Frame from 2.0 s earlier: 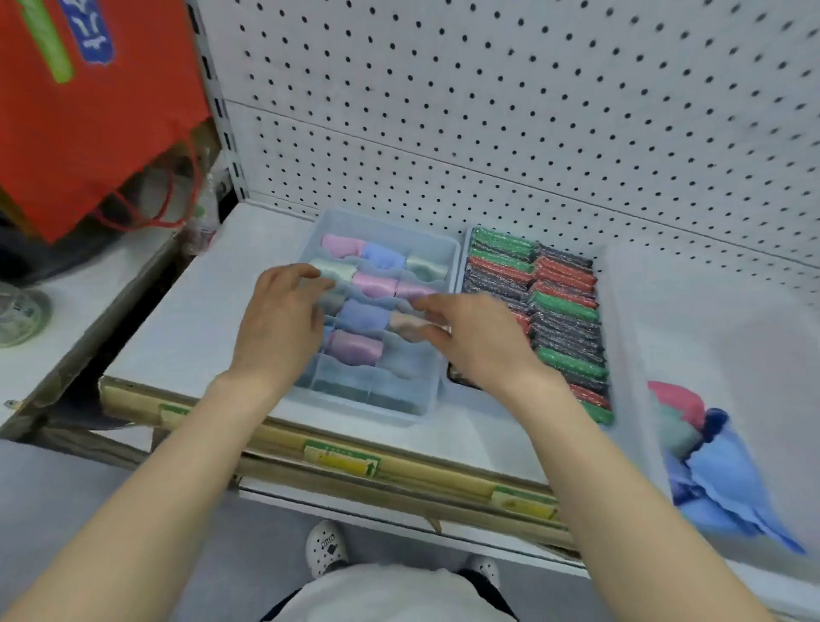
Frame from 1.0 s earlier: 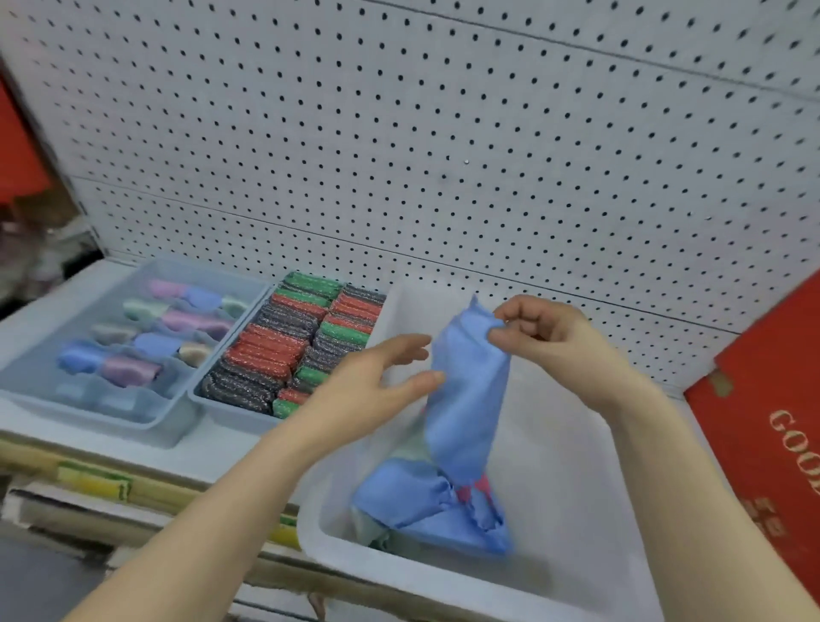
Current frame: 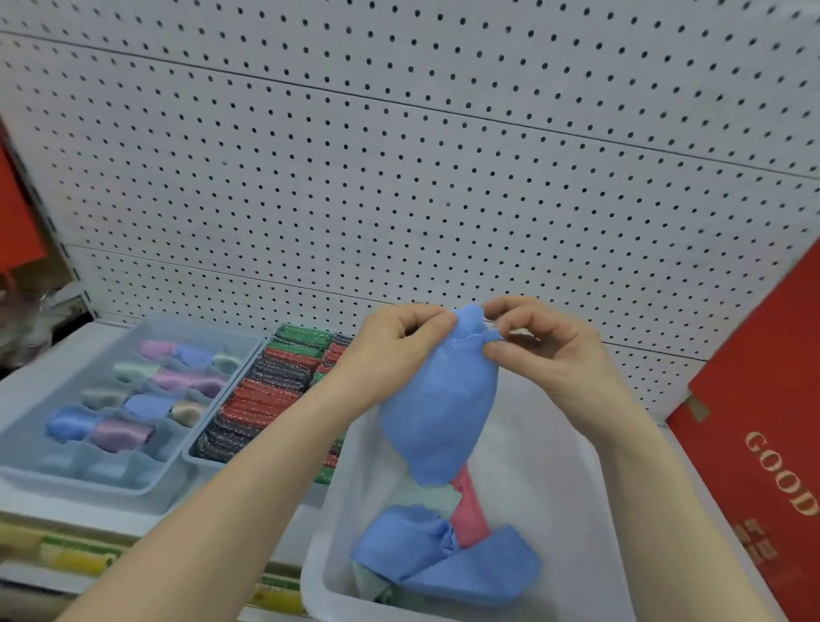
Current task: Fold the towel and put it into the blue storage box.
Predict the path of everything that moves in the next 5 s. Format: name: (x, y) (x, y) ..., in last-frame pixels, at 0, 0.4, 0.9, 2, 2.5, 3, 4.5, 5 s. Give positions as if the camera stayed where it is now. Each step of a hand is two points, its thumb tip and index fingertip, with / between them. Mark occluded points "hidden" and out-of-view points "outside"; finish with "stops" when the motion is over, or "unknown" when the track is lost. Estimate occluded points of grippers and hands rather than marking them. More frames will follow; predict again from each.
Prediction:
blue towel: (441, 398) (452, 407) (457, 381) (443, 329) (449, 404) (443, 382) (413, 389) (452, 366)
left hand: (454, 316)/(449, 345) (479, 329)/(438, 356) (444, 314)/(433, 310) (419, 254)/(420, 260) (428, 290)/(411, 278) (436, 322)/(442, 312) (421, 337)/(420, 321) (402, 322)/(429, 328)
right hand: (483, 350)/(495, 348) (484, 326)/(491, 320) (503, 313)/(501, 308) (507, 277)/(516, 291) (487, 289)/(502, 301) (462, 315)/(461, 311) (440, 346)/(430, 358) (477, 325)/(464, 334)

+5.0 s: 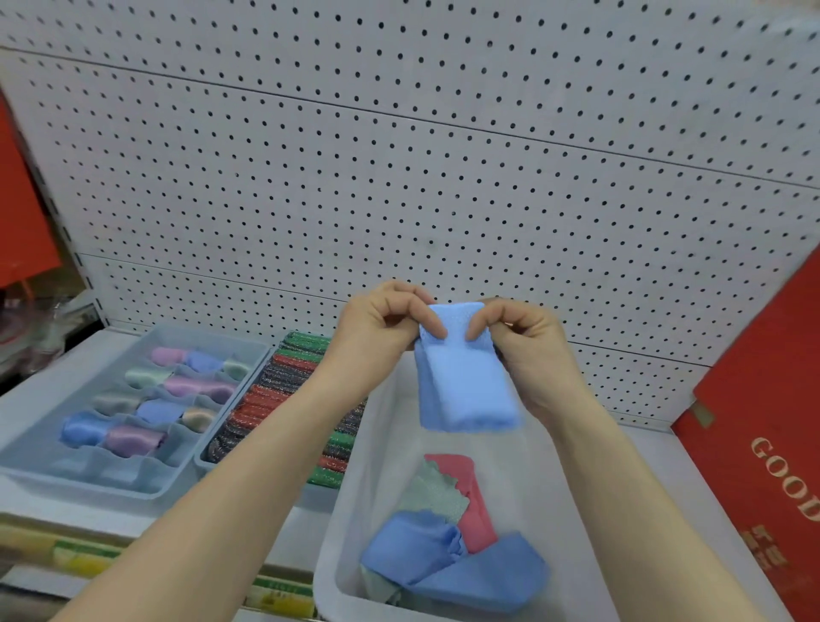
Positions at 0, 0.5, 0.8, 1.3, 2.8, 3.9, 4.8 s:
blue towel: (464, 369) (455, 359) (447, 351) (442, 359) (435, 339) (283, 401) (141, 433)
left hand: (412, 328)/(438, 333) (441, 346)/(425, 295) (434, 338)/(430, 335) (404, 303)/(427, 338) (427, 345)/(442, 327) (295, 401)/(300, 383) (125, 441)/(149, 422)
right hand: (484, 331)/(472, 340) (491, 312)/(470, 296) (473, 336)/(464, 323) (457, 333)/(453, 331) (443, 346)/(475, 336) (316, 400)/(318, 389) (198, 445)/(187, 434)

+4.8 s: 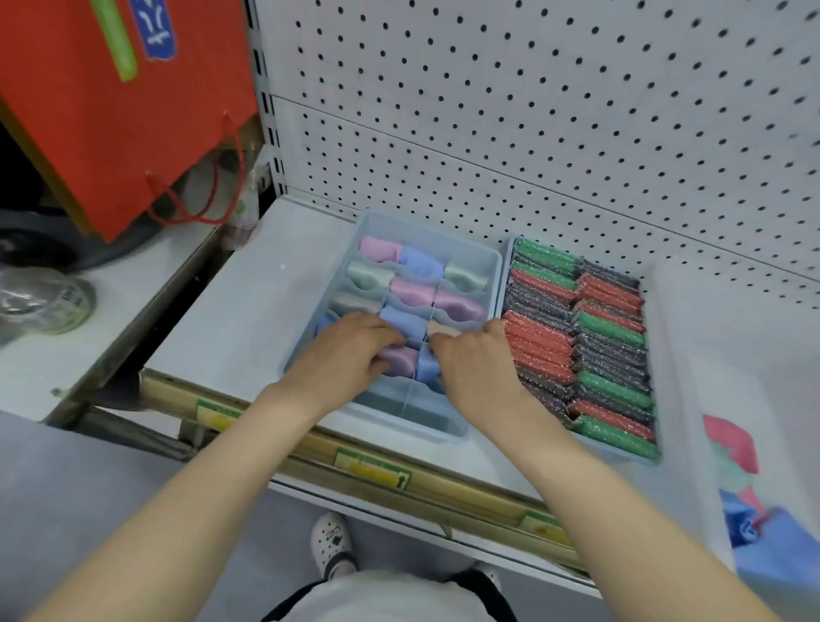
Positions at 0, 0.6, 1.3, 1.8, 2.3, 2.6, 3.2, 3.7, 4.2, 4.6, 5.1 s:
blue towel: (429, 365) (441, 377) (508, 404) stops
pale green towel: (728, 468) (728, 468) (718, 465) outside outside outside outside outside outside outside outside
left hand: (387, 360)/(406, 341) (401, 348)/(413, 338) (724, 422)/(718, 402) (801, 415)/(811, 388) outside outside outside outside outside outside outside
right hand: (457, 372)/(442, 358) (447, 359)/(449, 355) (720, 450)/(735, 456) outside outside outside outside outside outside outside outside

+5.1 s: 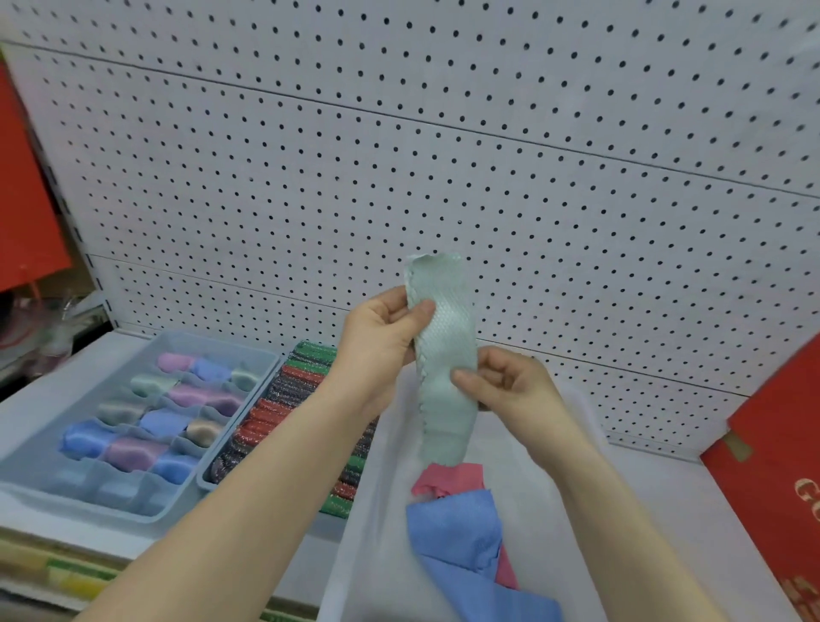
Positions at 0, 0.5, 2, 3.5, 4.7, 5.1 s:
pale green towel: (443, 357) (460, 386) (436, 367) (439, 384) (439, 389) (457, 343)
left hand: (430, 307)/(440, 295) (443, 376)/(451, 360) (428, 369)/(435, 359) (411, 343)/(437, 353) (429, 375)/(432, 364) (396, 348)/(420, 381)
right hand: (454, 375)/(451, 369) (472, 368)/(465, 350) (464, 371)/(456, 354) (458, 368)/(458, 359) (453, 371)/(439, 369) (475, 363)/(469, 344)

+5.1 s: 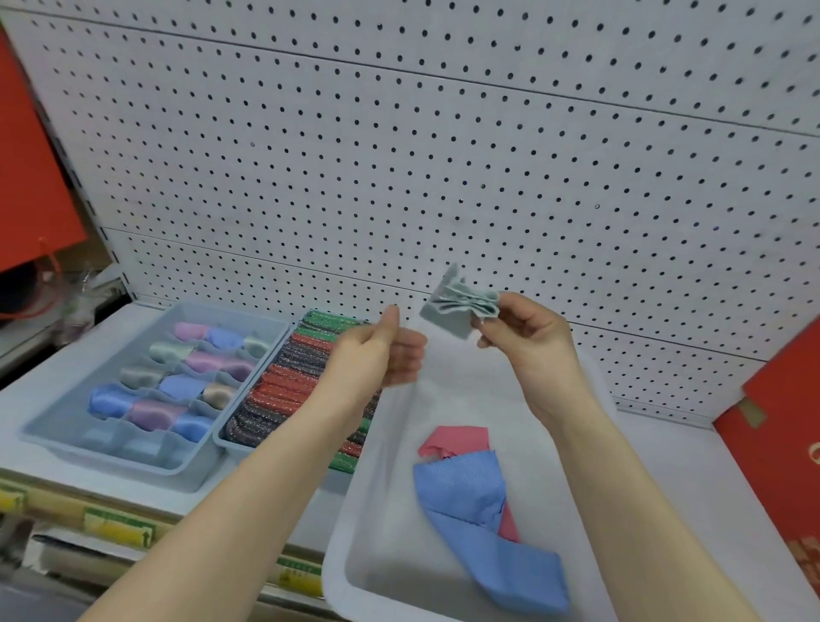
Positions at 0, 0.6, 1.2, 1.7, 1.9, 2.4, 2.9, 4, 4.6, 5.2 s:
pale green towel: (459, 303) (433, 320) (436, 334) (348, 377) (267, 378) (66, 402) (56, 424) (83, 436) stops
blue towel: (480, 531) (480, 531) (480, 531) (480, 531) (480, 531) (480, 531) (480, 531) (480, 531) (495, 435) (492, 355)
left hand: (398, 309)/(423, 342) (439, 364)/(446, 325) (431, 353)/(431, 322) (327, 365)/(343, 367) (262, 379)/(264, 371) (30, 398)/(42, 378) (45, 404)/(63, 382) (394, 437)/(409, 411) (458, 377)/(446, 365) (490, 287)/(481, 286)
right hand: (477, 323)/(471, 303) (455, 346)/(453, 348) (451, 331)/(442, 325) (375, 373)/(364, 367) (288, 354)/(282, 369) (101, 416)/(98, 391) (82, 430)/(88, 424) (481, 476)/(484, 469) (518, 376)/(514, 377) (526, 281)/(536, 290)

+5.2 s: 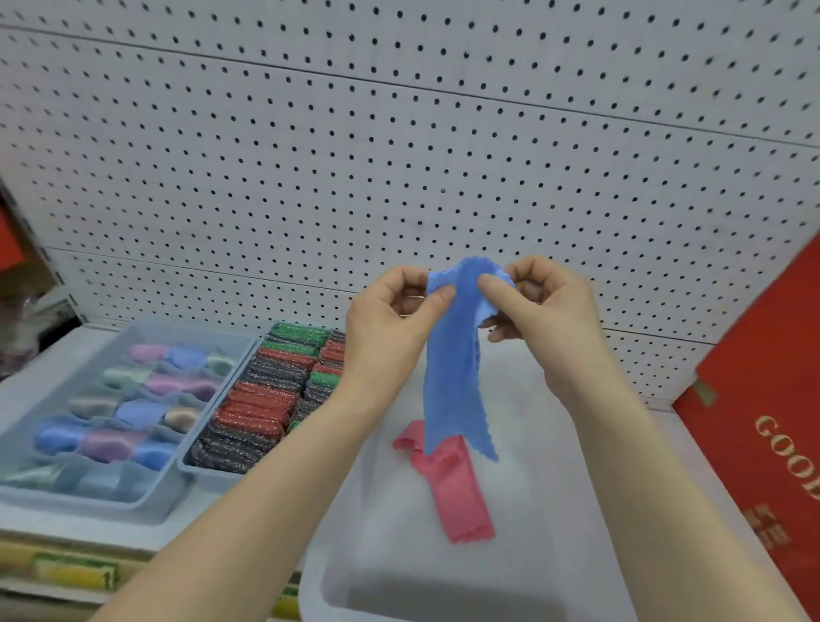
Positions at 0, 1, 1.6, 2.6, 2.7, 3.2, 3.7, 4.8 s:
blue towel: (457, 359) (427, 349) (412, 377) (405, 337) (406, 340) (401, 347) (399, 350) (386, 336)
left hand: (452, 291)/(444, 291) (423, 303)/(428, 293) (411, 342)/(414, 320) (390, 349)/(409, 318) (391, 352)/(413, 320) (398, 346)/(407, 319) (394, 335)/(400, 334) (377, 369)/(381, 320)
right hand: (487, 283)/(497, 292) (452, 308)/(449, 306) (441, 331)/(434, 325) (413, 318)/(410, 327) (415, 315)/(428, 342) (413, 304)/(420, 301) (419, 332)/(413, 335) (414, 337)/(420, 350)

